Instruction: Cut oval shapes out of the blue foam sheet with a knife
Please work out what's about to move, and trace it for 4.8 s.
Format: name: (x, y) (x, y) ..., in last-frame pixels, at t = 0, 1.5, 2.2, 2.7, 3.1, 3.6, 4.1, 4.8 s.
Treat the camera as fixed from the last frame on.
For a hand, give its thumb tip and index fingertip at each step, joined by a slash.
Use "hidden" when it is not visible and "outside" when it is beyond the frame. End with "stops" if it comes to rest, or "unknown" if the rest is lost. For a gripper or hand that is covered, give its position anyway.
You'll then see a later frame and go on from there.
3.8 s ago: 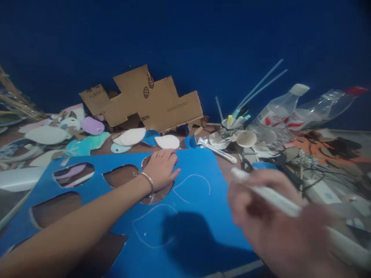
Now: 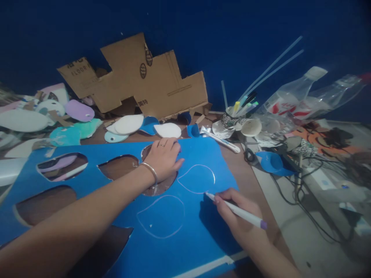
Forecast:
white marker with purple end: (238, 211) (244, 201) (246, 199) (245, 202) (257, 190) (285, 134) (296, 125) (259, 134)
purple marker cap: hidden hidden hidden hidden hidden (176, 135) (186, 133) (204, 138)
left hand: (183, 158)/(178, 153) (183, 159)/(178, 154) (183, 158)/(178, 153) (183, 158)/(178, 153) (183, 159)/(178, 154) (182, 137)/(178, 144) (198, 139)/(198, 136) (212, 146)/(203, 140)
right hand: (218, 196)/(219, 206) (226, 189)/(226, 198) (227, 186)/(227, 196) (226, 190)/(227, 200) (237, 179)/(241, 183) (282, 126)/(273, 129) (301, 118)/(276, 121) (264, 128)/(248, 133)

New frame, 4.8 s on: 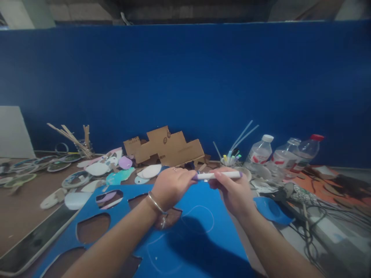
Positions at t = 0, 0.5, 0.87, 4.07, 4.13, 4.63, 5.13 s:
white marker with purple end: (218, 175) (218, 177) (213, 176) (194, 187) stops
purple marker cap: (194, 178) (194, 180) (195, 179) (182, 180) stops
white utility knife: (221, 186) (221, 186) (221, 186) (221, 186) (221, 186) (221, 186) (214, 181)

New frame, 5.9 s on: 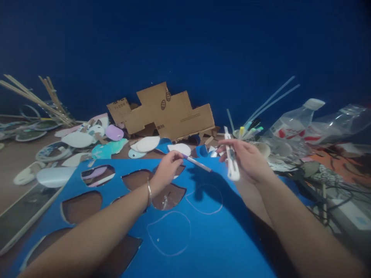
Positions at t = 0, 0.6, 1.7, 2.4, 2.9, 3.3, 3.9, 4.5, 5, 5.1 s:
white utility knife: (231, 157) (220, 174) (205, 168) (205, 168) (206, 169) (206, 169) (207, 169) (210, 171) stops
right hand: (230, 144)/(220, 145) (209, 172)/(208, 173) (197, 177)/(200, 180) (198, 176)/(200, 180) (198, 178)/(200, 180) (197, 178)/(200, 180) (198, 179)/(201, 181) (200, 180)/(203, 182) stops

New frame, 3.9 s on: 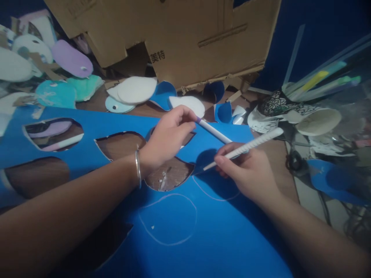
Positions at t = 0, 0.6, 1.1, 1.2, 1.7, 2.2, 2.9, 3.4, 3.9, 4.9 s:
white utility knife: (243, 149) (248, 152) (249, 154) (249, 155) (248, 143) (301, 129) (290, 119) (287, 120) (289, 122) (243, 149)
left hand: (195, 125)/(199, 122) (196, 124)/(199, 122) (196, 125)/(200, 123) (196, 125)/(200, 122) (195, 125)/(199, 123) (196, 123)/(199, 121) (196, 122)/(196, 122) (199, 123)/(199, 123) (200, 126)/(201, 128) (199, 129)/(201, 131)
right hand: (214, 158)/(217, 161) (218, 160)/(220, 163) (217, 161)/(220, 164) (217, 162)/(220, 164) (223, 151)/(223, 155) (274, 122)/(277, 132) (273, 114)/(273, 121) (270, 117)/(269, 123) (269, 117)/(267, 125) (216, 157)/(217, 160)

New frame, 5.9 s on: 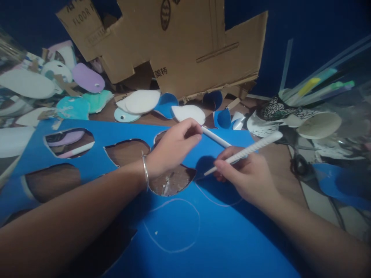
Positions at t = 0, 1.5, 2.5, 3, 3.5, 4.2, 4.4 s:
white utility knife: (243, 154) (249, 156) (252, 158) (253, 159) (257, 153) (253, 159) (253, 160)
right hand: (214, 166)/(218, 165) (217, 165)/(221, 170) (218, 166)/(222, 172) (218, 165)/(223, 171) (224, 160)/(227, 167) (218, 166)/(221, 170) (216, 167)/(220, 170)

